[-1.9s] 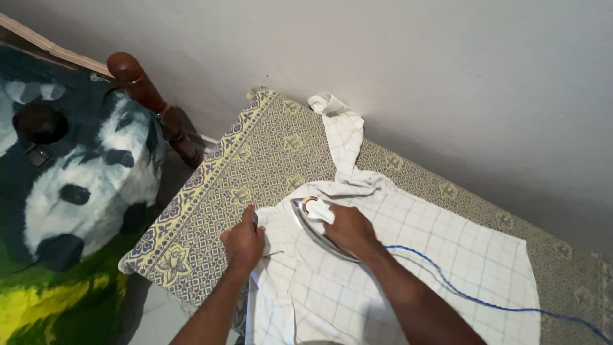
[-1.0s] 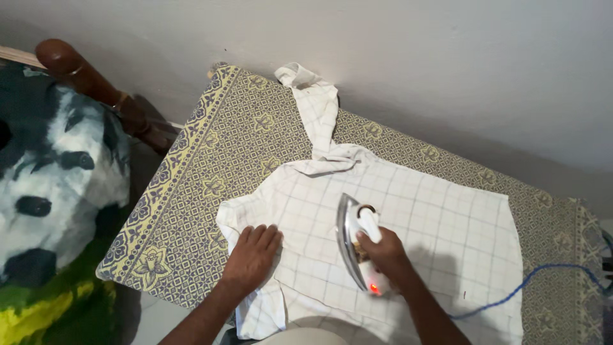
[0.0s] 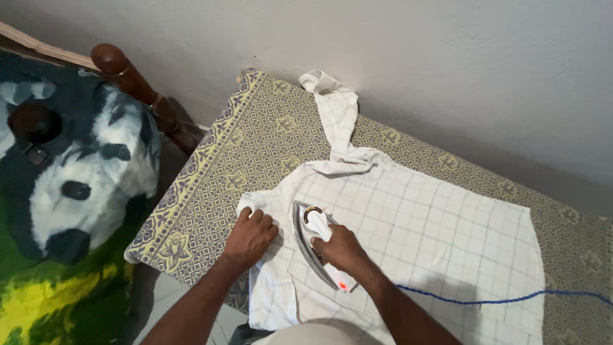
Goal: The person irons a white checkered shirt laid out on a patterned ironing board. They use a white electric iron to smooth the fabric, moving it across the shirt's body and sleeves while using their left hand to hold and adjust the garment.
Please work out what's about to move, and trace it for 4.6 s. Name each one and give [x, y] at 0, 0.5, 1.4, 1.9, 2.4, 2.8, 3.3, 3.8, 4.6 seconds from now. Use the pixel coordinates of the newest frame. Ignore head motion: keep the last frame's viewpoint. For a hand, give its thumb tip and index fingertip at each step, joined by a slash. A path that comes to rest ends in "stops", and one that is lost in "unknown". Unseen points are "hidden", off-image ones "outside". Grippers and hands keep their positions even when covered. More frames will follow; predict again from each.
white electric iron with blue cord: [322, 244] [320, 259] [366, 258] [371, 245] [360, 238] [329, 246] [386, 236] [391, 229] [408, 200]
left hand: [267, 234]/[267, 234] [259, 228]/[261, 226] [282, 264]/[287, 257] [300, 288]/[300, 281] [287, 295]/[290, 287] [290, 281]/[285, 275] [306, 261]/[308, 235] [326, 244]/[323, 213] [333, 248]/[335, 213]
right hand: [312, 240]/[319, 240] [319, 259]/[323, 260] [367, 256]/[370, 251] [375, 238]/[376, 239] [360, 233]/[363, 226] [328, 244]/[334, 240] [391, 229]/[394, 227] [395, 220]/[399, 221] [411, 180]/[420, 189]

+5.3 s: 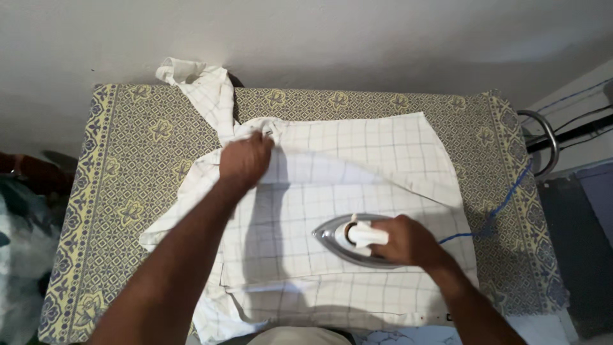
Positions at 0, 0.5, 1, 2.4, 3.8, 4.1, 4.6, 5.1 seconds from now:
white electric iron with blue cord: [364, 240] [346, 226] [323, 195] [291, 237] [300, 247] [299, 247] [300, 251] [291, 289]
left hand: [264, 149]/[263, 146] [261, 220]/[261, 219] [257, 299]/[258, 288] [224, 296]/[217, 281] [248, 336]/[248, 304] [236, 329]/[241, 310] [239, 319]/[239, 315] [235, 329]/[236, 320]
right hand: [372, 249]/[371, 235] [350, 232]/[346, 218] [323, 196]/[321, 187] [292, 237]/[296, 229] [302, 254]/[302, 243] [302, 255]/[303, 242] [302, 259]/[305, 247] [286, 305]/[301, 286]

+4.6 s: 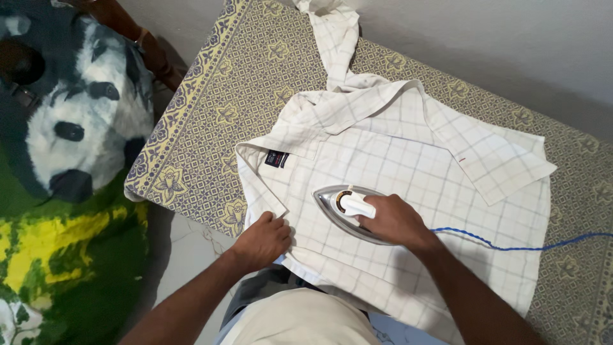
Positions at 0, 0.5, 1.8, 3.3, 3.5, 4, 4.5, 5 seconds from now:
white electric iron with blue cord: [359, 213] [338, 242] [353, 237] [351, 261] [366, 238] [370, 263] [462, 254] [435, 265]
white checkered shirt: [393, 201] [388, 201] [377, 200] [386, 203] [388, 208] [381, 201] stops
left hand: [278, 247]/[279, 244] [272, 253]/[275, 247] [285, 288]/[292, 278] [292, 289]/[294, 286] [294, 290]/[298, 283] [298, 290]/[305, 278] [320, 278]/[325, 269] [364, 276]/[344, 240]
right hand: [359, 220]/[364, 212] [331, 253]/[346, 244] [349, 242]/[364, 240] [338, 263]/[352, 246] [355, 230]/[364, 222] [365, 272]/[378, 261] [461, 241]/[468, 249] [429, 267]/[439, 257]

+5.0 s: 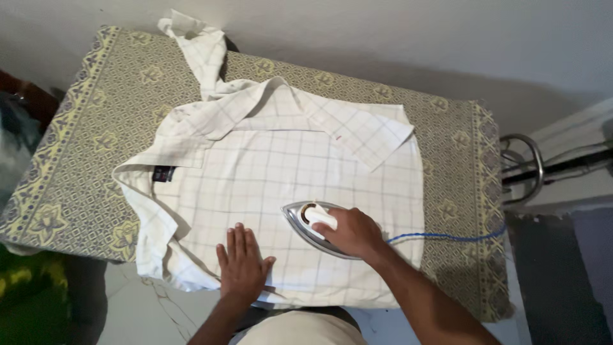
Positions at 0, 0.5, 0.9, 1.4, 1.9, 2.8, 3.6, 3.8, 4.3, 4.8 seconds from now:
white electric iron with blue cord: [324, 227] [314, 166] [265, 188] [224, 183] [356, 189] [384, 209] [397, 203] [399, 201] [404, 217] [405, 208]
left hand: [271, 257]/[247, 228] [254, 223]/[228, 202] [208, 195]/[191, 189] [153, 180]/[128, 171] [299, 225]/[278, 201] [310, 229]/[286, 207] [315, 192]/[298, 175] [320, 179]/[305, 163] [306, 182]/[296, 167] [365, 147]/[361, 135]
right hand: [315, 229]/[329, 220] [306, 152]/[321, 161] [253, 184]/[266, 184] [204, 177]/[230, 176] [348, 175]/[355, 179] [382, 208]/[385, 200] [401, 204]/[400, 199] [405, 202]/[406, 197] [409, 225]/[405, 217] [408, 212]/[408, 210]

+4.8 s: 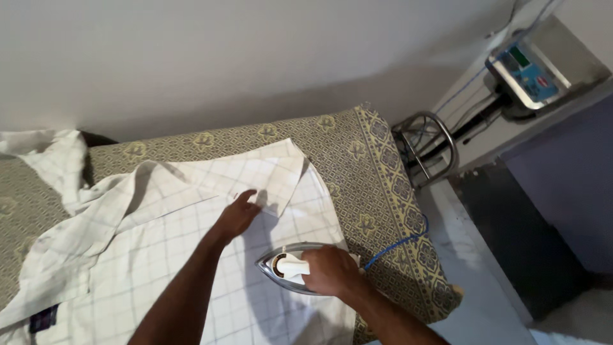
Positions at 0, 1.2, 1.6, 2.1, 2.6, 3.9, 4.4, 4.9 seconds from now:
white electric iron with blue cord: [303, 268] [319, 228] [320, 237] [304, 252] [237, 269] [251, 295] [283, 292] [298, 294]
white checkered shirt: [182, 266] [182, 266] [182, 266] [182, 266] [182, 266] [182, 266] [167, 306] [200, 305]
left hand: [257, 207]/[253, 193] [262, 238]/[261, 216] [261, 240]/[244, 218] [244, 274]/[224, 254] [213, 318]/[175, 312] [187, 342]/[171, 324] outside [363, 337]/[357, 334]
right hand: [306, 273]/[308, 267] [316, 217]/[320, 218] [322, 222]/[320, 226] [300, 235]/[304, 246] [219, 267]/[238, 267] [249, 304]/[255, 290] [284, 293]/[285, 280] [291, 298]/[293, 285]

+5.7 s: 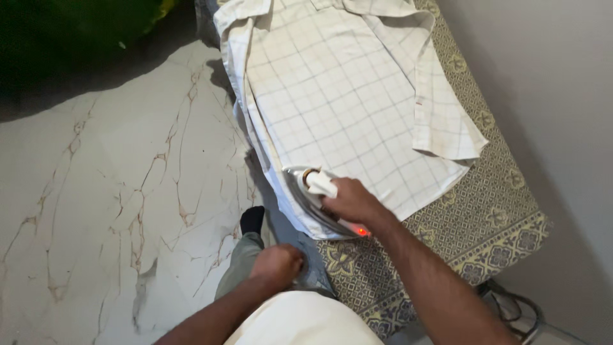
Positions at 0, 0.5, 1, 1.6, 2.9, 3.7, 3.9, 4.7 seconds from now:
white electric iron with blue cord: [324, 199] [335, 210] [364, 211] [349, 212] [383, 208] [403, 199] [408, 197] [410, 197]
white checkered shirt: [340, 110] [340, 110] [344, 121] [342, 116] [332, 95] [332, 95] [336, 87] [364, 85]
left hand: [298, 262]/[300, 261] [297, 246]/[295, 238] [316, 244]/[314, 236] [301, 258]/[295, 249] [308, 212]/[309, 202] [436, 139]/[430, 118] [459, 136]/[457, 125] [481, 179]/[478, 174]
right hand: [325, 198]/[325, 197] [345, 221]/[342, 211] [377, 222]/[374, 214] [365, 221]/[358, 213] [395, 187]/[394, 188] [408, 190]/[405, 193] [410, 186]/[404, 191] [407, 181]/[404, 183]

